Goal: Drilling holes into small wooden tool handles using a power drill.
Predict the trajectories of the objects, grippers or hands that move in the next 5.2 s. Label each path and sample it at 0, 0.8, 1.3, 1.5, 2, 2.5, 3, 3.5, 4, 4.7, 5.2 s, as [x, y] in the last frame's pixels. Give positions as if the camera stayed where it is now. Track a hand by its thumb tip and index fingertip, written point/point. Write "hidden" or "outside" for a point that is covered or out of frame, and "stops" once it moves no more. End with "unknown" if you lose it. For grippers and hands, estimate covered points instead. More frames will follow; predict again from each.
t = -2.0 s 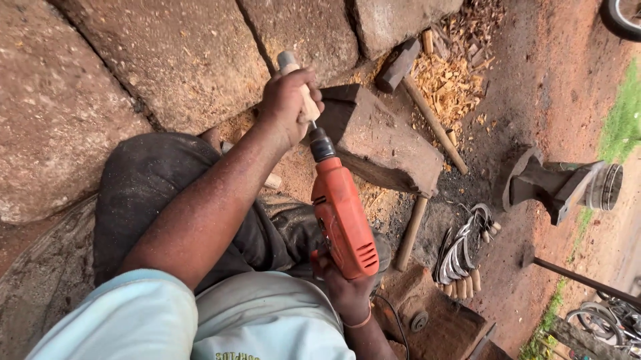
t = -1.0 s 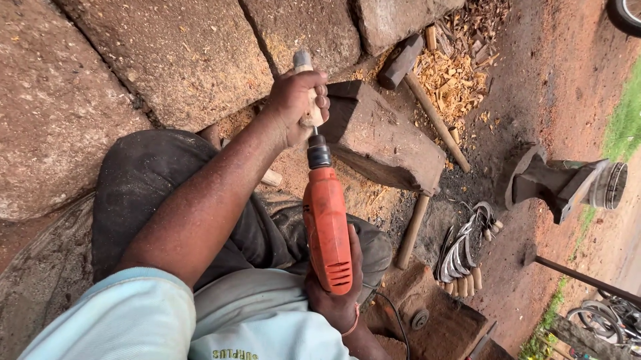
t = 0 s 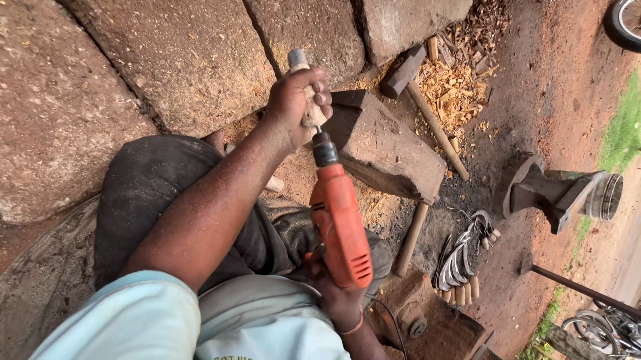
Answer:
orange power drill: [340, 218] [332, 226] [341, 221] [350, 219] [368, 261] [392, 248] [397, 249] [393, 248] [391, 234] [418, 249] hidden
pale wooden handle with metal ferrule: [307, 90] [315, 94] [316, 94] [315, 100] [309, 91] [447, 304] outside outside outside outside outside
left hand: [323, 75]/[317, 75] [327, 80]/[325, 76] [330, 81]/[327, 77] [326, 83]/[322, 80] [325, 74]/[321, 72] [440, 329]/[477, 332] outside outside outside outside unknown
right hand: [316, 268]/[317, 253] [314, 271]/[351, 236] [313, 272]/[314, 257] [328, 269]/[332, 255] [348, 312]/[356, 279] [382, 286]/[376, 254] [379, 284]/[375, 256] [381, 280]/[380, 247] [381, 262]/[380, 230] [401, 275]/[407, 238] unknown

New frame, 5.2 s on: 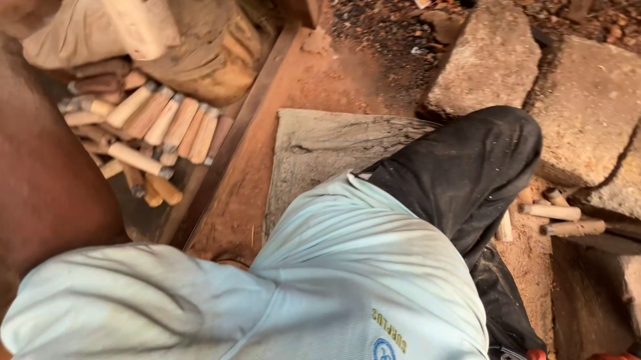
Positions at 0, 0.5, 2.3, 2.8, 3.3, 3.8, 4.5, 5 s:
pale wooden handle with metal ferrule: [233, 98] [129, 86] hidden hidden hidden hidden hidden hidden
pale wooden handle with metal ferrule: [505, 226] [505, 226] [505, 226] [505, 226] [505, 226] [504, 268] outside hidden

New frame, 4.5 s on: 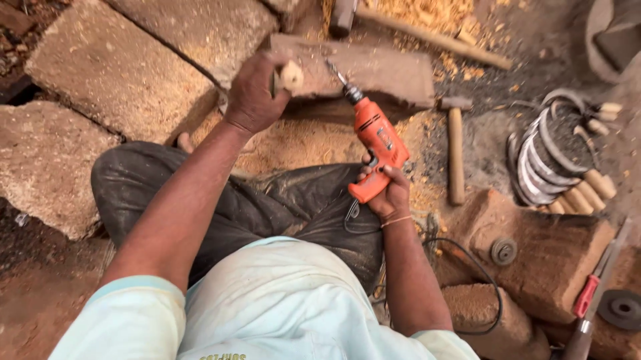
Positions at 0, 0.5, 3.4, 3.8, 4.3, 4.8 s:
orange power drill: [379, 136] [393, 147] [374, 99] [378, 129] [371, 119] [375, 139]
pale wooden handle with metal ferrule: [287, 77] [339, 193] hidden hidden hidden hidden
light tapered wooden handle: [228, 108] [228, 108] [228, 108] [228, 108] [212, 71] [169, 70]
left hand: [290, 80]/[283, 57] [358, 222]/[345, 196] [111, 187]/[84, 145] [247, 124]/[233, 114] [237, 85]/[223, 73] [200, 83]/[185, 65]
right hand: [386, 167]/[371, 148] [379, 162]/[366, 144] [387, 130]/[373, 115] [384, 156]/[369, 143] [381, 148]/[369, 144] [381, 163]/[369, 154]

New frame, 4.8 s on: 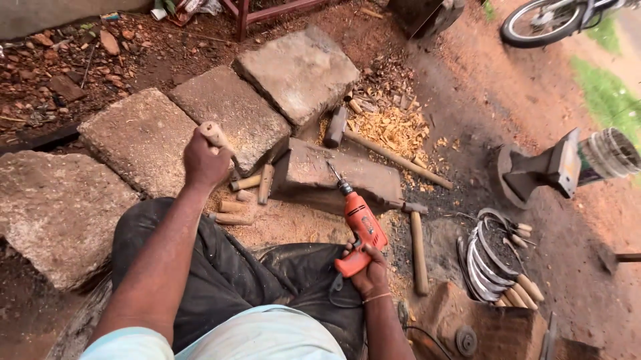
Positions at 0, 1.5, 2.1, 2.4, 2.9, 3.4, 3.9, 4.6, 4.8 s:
orange power drill: [364, 222] [336, 235] [339, 230] [340, 227] [336, 230] [328, 231] [319, 228] [313, 222] [310, 219]
light tapered wooden handle: [215, 138] [238, 148] [241, 152] [242, 151] [244, 151] [246, 154] [243, 152] [239, 150] [237, 150]
left hand: [223, 148]/[214, 131] [223, 139]/[244, 141] [226, 143]/[243, 144] [229, 143]/[244, 141] [230, 138]/[244, 142] [241, 137]/[247, 141] [251, 140]/[248, 141] [248, 139]/[245, 141] [246, 139]/[242, 141]
right hand: [367, 245]/[356, 234] [339, 281]/[342, 249] [341, 271]/[343, 243] [344, 267]/[343, 241] [340, 275]/[343, 250] [328, 270]/[330, 255] [323, 271]/[321, 254] [314, 261]/[312, 243] [310, 256]/[311, 238]

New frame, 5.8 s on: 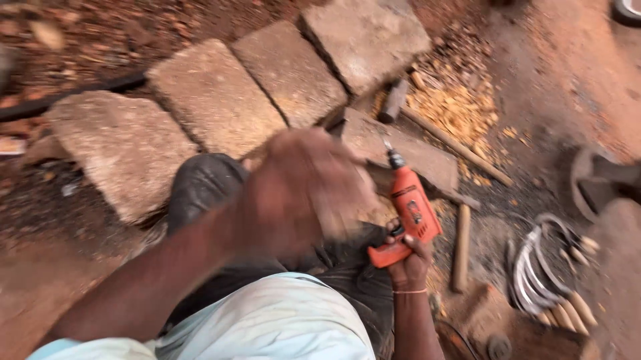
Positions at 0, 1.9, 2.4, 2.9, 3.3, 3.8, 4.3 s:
orange power drill: [412, 206] hidden hidden [389, 178] [413, 190] [401, 200] [400, 201]
light tapered wooden handle: [329, 205] outside outside hidden hidden hidden hidden
brown wooden handle with metal ferrule: [299, 139] [299, 139] [299, 139] [299, 139] [299, 139] [332, 128] [370, 122]
left hand: [353, 227]/[362, 209] outside outside unknown

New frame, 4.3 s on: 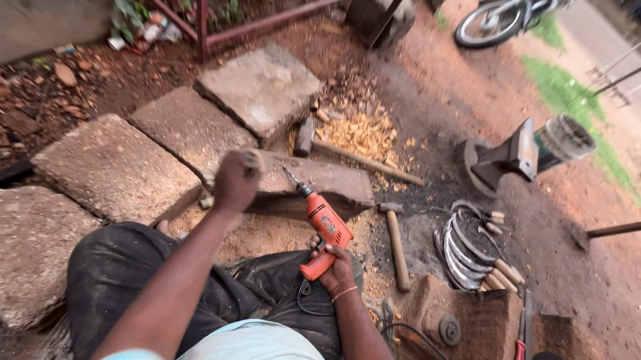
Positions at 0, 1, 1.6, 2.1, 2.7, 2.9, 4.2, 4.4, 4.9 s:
orange power drill: [327, 222] [323, 260] [341, 275] [343, 272] [305, 271] [293, 262] [291, 265] [280, 265] [294, 249]
brown wooden handle with metal ferrule: [250, 165] [214, 152] [150, 198] [173, 175] [192, 181] [196, 186] hidden hidden [181, 169]
left hand: [258, 169]/[248, 160] [197, 126]/[219, 131] [231, 187]/[211, 167] [201, 150]/[192, 139] [183, 156]/[194, 155] [194, 160]/[198, 159] [294, 180]/[292, 169] [328, 174]/[330, 172] [173, 157]/[194, 161]
right hand: [326, 246]/[318, 233] [320, 316]/[322, 278] [333, 333]/[338, 293] [336, 333]/[342, 289] [308, 326]/[304, 293] [297, 310]/[296, 290] [293, 318]/[294, 290] [277, 319]/[282, 279] [292, 301]/[291, 272]

